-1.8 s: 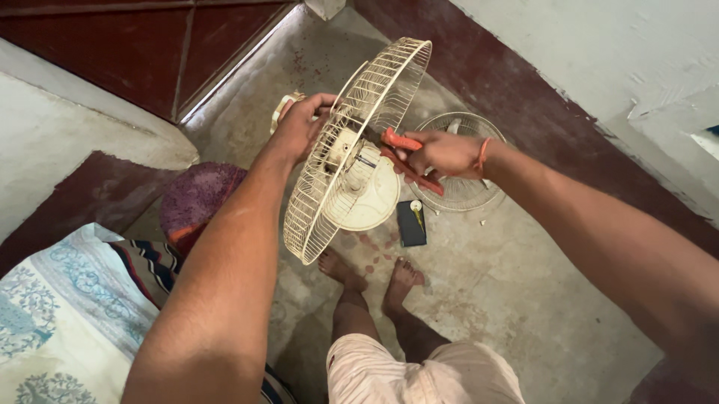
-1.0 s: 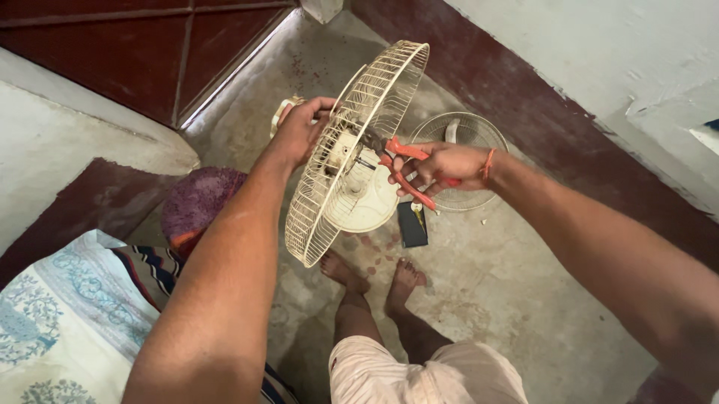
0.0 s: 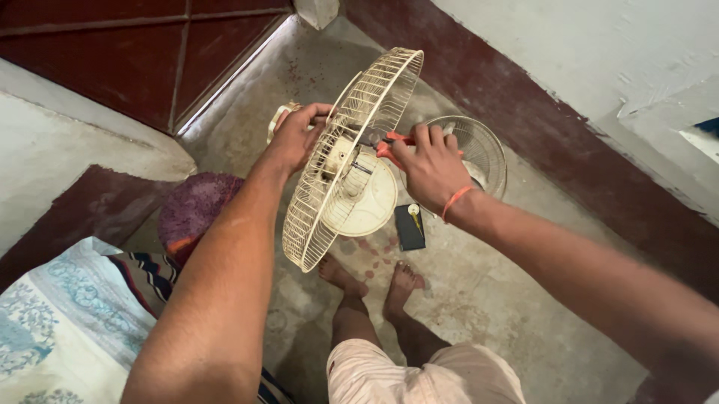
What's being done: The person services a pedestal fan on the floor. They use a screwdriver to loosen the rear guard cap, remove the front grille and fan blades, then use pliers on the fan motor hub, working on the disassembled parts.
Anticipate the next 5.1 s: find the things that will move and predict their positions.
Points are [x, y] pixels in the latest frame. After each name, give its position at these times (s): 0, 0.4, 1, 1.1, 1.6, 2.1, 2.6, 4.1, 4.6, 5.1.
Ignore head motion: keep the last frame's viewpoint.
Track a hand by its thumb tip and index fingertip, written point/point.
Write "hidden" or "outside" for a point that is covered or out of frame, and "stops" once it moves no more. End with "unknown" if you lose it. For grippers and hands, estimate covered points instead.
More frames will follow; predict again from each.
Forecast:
red-handled pliers: [389, 146] [416, 176] [434, 153] [441, 140] [413, 120] [260, 118] [294, 150] [309, 139] stops
left hand: [331, 125]/[335, 115] [330, 122]/[336, 114] [255, 68]/[257, 66] [357, 130]/[351, 107] [426, 34]/[433, 51] [306, 79]/[301, 85] [325, 124]/[321, 131] [334, 126]/[337, 131] stops
right hand: [412, 168]/[397, 145] [429, 205]/[424, 189] [434, 188]/[432, 173] [439, 175]/[440, 161] [417, 138]/[430, 110] [406, 158]/[400, 159] [356, 124]/[352, 131] [368, 126]/[358, 120] [373, 128]/[355, 114] [362, 129]/[353, 116]

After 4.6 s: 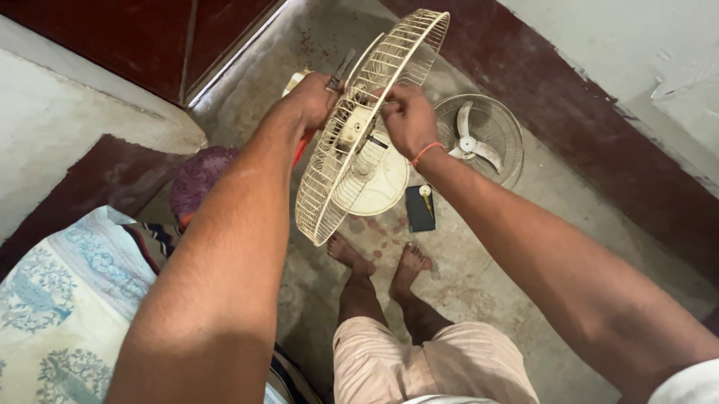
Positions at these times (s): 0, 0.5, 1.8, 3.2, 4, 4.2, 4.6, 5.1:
right hand: [387, 100]/[369, 84] [375, 100]/[366, 86] [372, 101]/[361, 88] [362, 90]/[363, 97] [357, 91]/[365, 97] [358, 88]/[366, 95] [361, 84]/[367, 89] [358, 90]/[366, 96]

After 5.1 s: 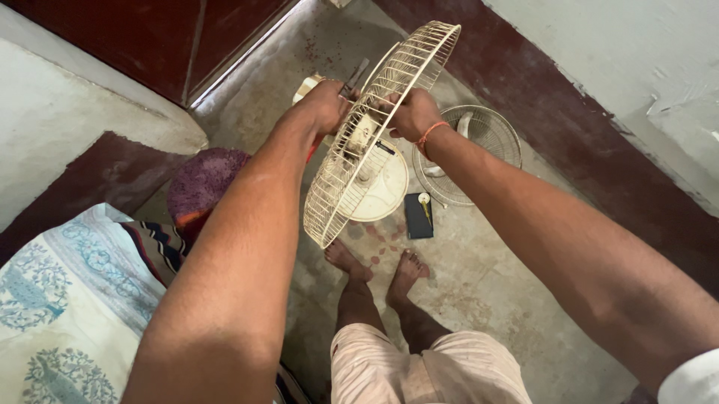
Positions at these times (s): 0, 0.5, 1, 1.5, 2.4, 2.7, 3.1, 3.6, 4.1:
left hand: [357, 100]/[359, 102] [362, 102]/[363, 102] [355, 104]/[359, 107] [359, 104]/[361, 110] [352, 107]/[356, 105] [350, 112]/[357, 114] stops

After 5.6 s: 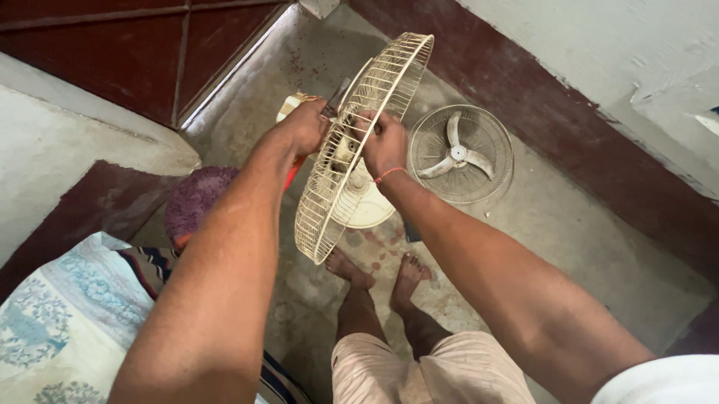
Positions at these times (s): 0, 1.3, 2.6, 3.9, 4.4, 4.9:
left hand: [334, 121]/[336, 121] [332, 126]/[340, 124] [332, 126]/[337, 120] [344, 124]/[338, 109] [348, 132]/[341, 121] [348, 111]/[351, 117]

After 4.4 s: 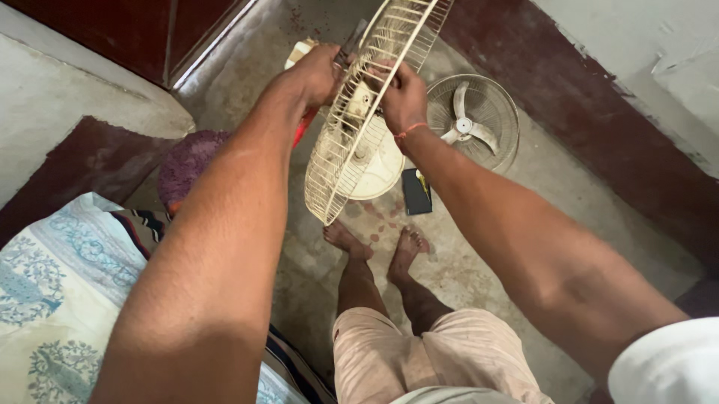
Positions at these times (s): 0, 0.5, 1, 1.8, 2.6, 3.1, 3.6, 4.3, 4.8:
red-handled pliers: [324, 82] [325, 84] [325, 83] [322, 88] [312, 97] [302, 72] outside [447, 157] [448, 187]
small metal screw: hidden hidden hidden hidden [464, 96] [470, 85] [508, 54] [526, 116] [507, 148]
left hand: [357, 88]/[349, 76] [358, 64]/[361, 72] [350, 74]/[356, 71] [350, 83]/[354, 74] [338, 76]/[343, 72] [333, 41]/[339, 34] outside [454, 126]/[485, 83] [452, 158]/[484, 117]
right hand: [365, 69]/[367, 59] [369, 68]/[368, 65] [368, 71]/[368, 64] [371, 69]/[372, 68] [562, 77]/[468, 49] [584, 74]/[477, 37] [637, 53]/outside [656, 117]/[538, 66] [621, 144]/[514, 104]

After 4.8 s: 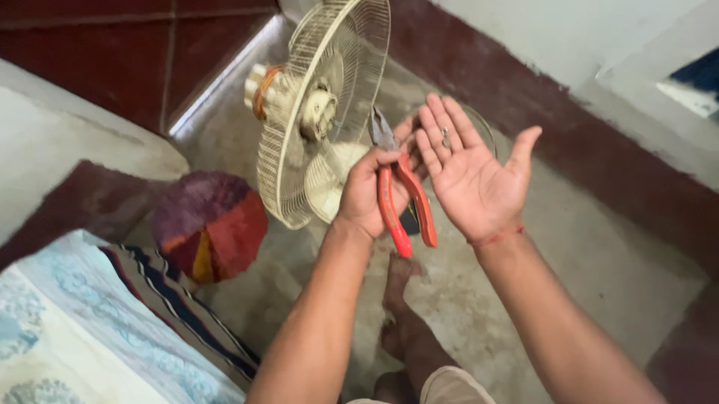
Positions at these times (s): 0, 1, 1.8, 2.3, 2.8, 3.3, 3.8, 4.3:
red-handled pliers: [397, 180] [398, 198] [386, 212] [386, 218] [384, 219] [381, 220] [388, 212] [405, 197]
small metal screw: [445, 138] [420, 176] hidden hidden hidden hidden hidden hidden
left hand: [393, 149]/[422, 113] [397, 183]/[408, 162] [384, 201]/[391, 188] [387, 207]/[392, 195] [384, 209]/[390, 197] [381, 209]/[386, 197] [388, 201]/[394, 184] [404, 183]/[411, 160]
right hand: [544, 122]/[443, 97] [466, 163]/[417, 156] [406, 188]/[401, 190] [409, 185]/[398, 196] [411, 183]/[399, 195] [406, 183]/[396, 197] [444, 180]/[413, 171] [483, 158]/[439, 145]

